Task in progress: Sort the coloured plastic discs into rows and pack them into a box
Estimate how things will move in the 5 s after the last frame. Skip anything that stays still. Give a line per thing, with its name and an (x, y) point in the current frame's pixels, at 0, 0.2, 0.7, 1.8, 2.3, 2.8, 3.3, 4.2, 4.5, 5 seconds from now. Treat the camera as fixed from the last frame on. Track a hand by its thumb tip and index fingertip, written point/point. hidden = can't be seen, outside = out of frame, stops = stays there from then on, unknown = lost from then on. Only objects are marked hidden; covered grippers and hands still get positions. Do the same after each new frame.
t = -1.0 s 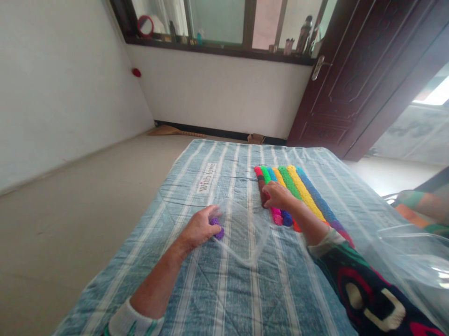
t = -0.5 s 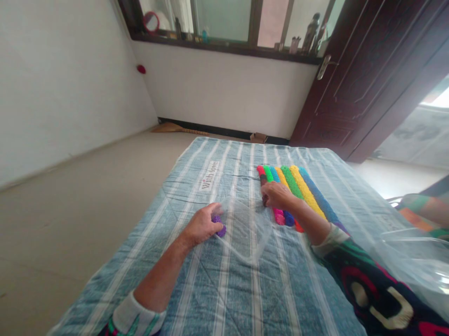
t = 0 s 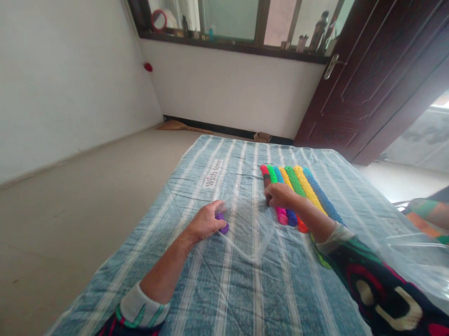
stack of brown discs: (269, 199) (268, 193) (228, 217) stops
left hand: (225, 224)/(227, 203) (224, 225)/(228, 206) (225, 225)/(228, 215) (227, 226)/(232, 210) (224, 226)/(230, 207) (223, 224)/(230, 210) (225, 220)/(226, 200) (220, 200)/(219, 204) (219, 198)/(218, 203) (215, 197)/(216, 202)
right hand: (273, 202)/(270, 201) (269, 198)/(266, 198) (230, 218)/(224, 221) (233, 218)/(227, 217) (240, 210)/(231, 204) (245, 208)/(241, 206) (263, 204)/(261, 208) (285, 241)/(282, 247) (288, 234)/(285, 241) (282, 204)/(278, 202)

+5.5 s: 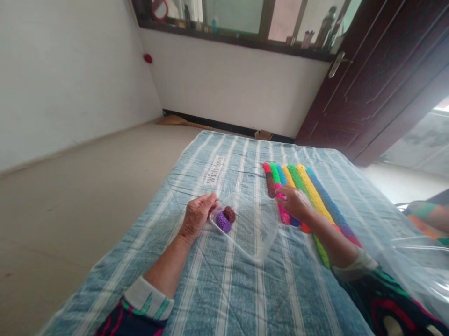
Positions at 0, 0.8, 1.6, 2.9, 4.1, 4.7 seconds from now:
stack of brown discs: (229, 215) (229, 215) (229, 215) (230, 217) (268, 210) (272, 215)
left hand: (217, 195)/(219, 201) (217, 196)/(219, 201) (219, 196)/(220, 203) (219, 197)/(221, 203) (236, 228)/(239, 230) (237, 231)/(240, 237)
right hand: (278, 198)/(274, 197) (248, 213)/(245, 216) (239, 219)/(233, 218) (233, 215)/(229, 216) (268, 212)/(266, 217) (273, 217)/(271, 220)

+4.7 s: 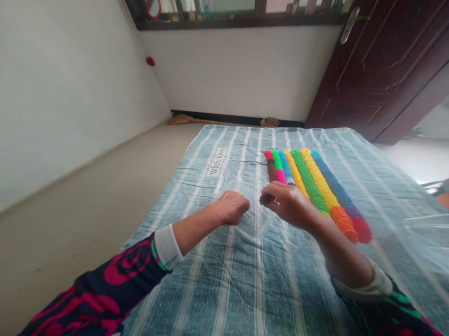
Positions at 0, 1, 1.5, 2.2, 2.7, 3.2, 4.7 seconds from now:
stack of brown discs: (267, 199) (255, 205) (241, 212) (231, 207) (235, 208) (255, 206) (256, 205)
left hand: (236, 216)/(240, 220) (225, 207)/(230, 212) (226, 204)/(233, 206) (221, 199)/(221, 198) (222, 200)/(230, 194) (230, 208)/(229, 206) (224, 202)/(225, 200)
right hand: (267, 201)/(265, 203) (255, 207)/(252, 209) (241, 215)/(241, 216) (232, 211)/(229, 211) (237, 213)/(234, 214) (253, 213)/(251, 209) (252, 211)/(251, 209)

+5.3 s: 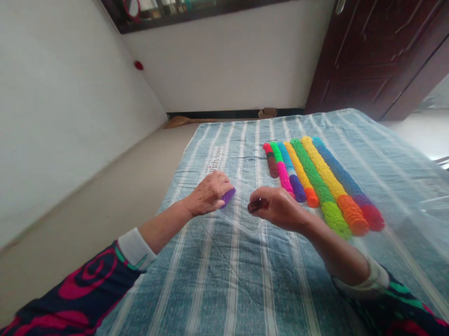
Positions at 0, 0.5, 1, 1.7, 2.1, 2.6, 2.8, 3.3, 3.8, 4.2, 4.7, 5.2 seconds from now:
clear plastic box: (250, 203) (250, 203) (248, 212) (256, 210) stops
stack of purple discs: (227, 197) (226, 199) (227, 207) (230, 212) (236, 219) (237, 219) (237, 219) (233, 210) (233, 209) (231, 211) (234, 219) (234, 219)
stack of brown discs: (256, 205) (254, 210) (252, 205) (255, 204) (259, 196) (260, 195) (259, 195) (260, 195) (257, 199) stops
left hand: (225, 199)/(231, 193) (220, 203)/(227, 177) (224, 215)/(225, 203) (225, 211)/(227, 204) (237, 218)/(235, 218) (235, 220)/(234, 222) (236, 221)/(234, 221) (227, 216)/(228, 218) (227, 213)/(227, 214) (222, 209)/(219, 209) (235, 219)/(234, 217) (235, 218)/(233, 218)
right hand: (254, 212)/(252, 209) (253, 216)/(249, 215) (251, 210)/(248, 210) (255, 208)/(252, 209) (256, 201)/(256, 200) (257, 199)/(257, 199) (256, 200)/(256, 200) (257, 201)/(257, 199) (255, 204)/(254, 203) (254, 205)/(253, 206) (255, 207)/(253, 208) (256, 203)/(257, 204)

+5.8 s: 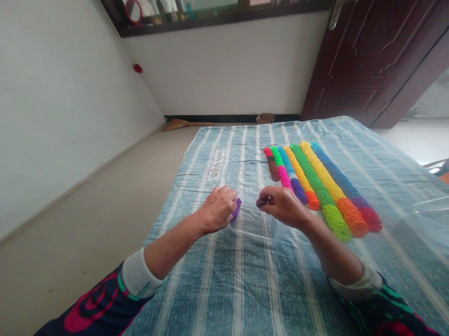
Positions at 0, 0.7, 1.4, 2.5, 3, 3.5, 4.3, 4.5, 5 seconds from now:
stack of purple discs: (236, 210) (236, 208) (237, 208) (235, 200) (232, 212) (230, 209) stops
stack of brown discs: (264, 202) (263, 201) (263, 201) (241, 227) (248, 224) (249, 225) (245, 223) (240, 222) (235, 217)
left hand: (232, 213)/(231, 214) (231, 211)/(238, 206) (234, 207)/(236, 208) (230, 204)/(234, 203) (228, 210)/(229, 211) (229, 206)/(228, 210) (225, 209)/(232, 194) (225, 209)/(228, 204) (230, 209)/(226, 207)
right hand: (261, 206)/(262, 205) (261, 206)/(260, 205) (260, 205)/(260, 205) (243, 228)/(240, 229) (252, 226)/(247, 228) (253, 227)/(249, 230) (246, 224)/(244, 226) (240, 223)/(239, 224) (239, 219)/(232, 221)

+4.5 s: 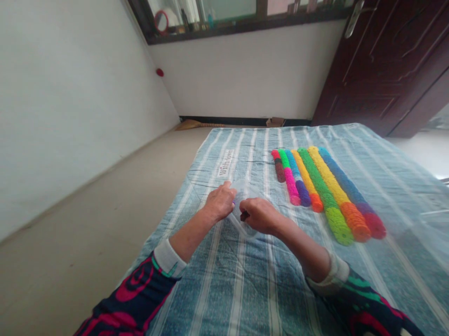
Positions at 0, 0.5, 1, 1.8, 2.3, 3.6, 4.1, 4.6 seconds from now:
left hand: (231, 203)/(234, 199) (235, 204)/(232, 202) (235, 208)/(232, 204) (230, 206)/(230, 208) (233, 206)/(233, 206) (237, 207)/(232, 204) (238, 207)/(234, 203) (241, 209)/(238, 201)
right hand: (244, 217)/(242, 218) (244, 213)/(237, 215) (241, 215)/(231, 206) (242, 217)/(231, 206) (242, 216)/(227, 199) (238, 217)/(227, 194) (251, 227)/(252, 221) (252, 222)/(252, 222)

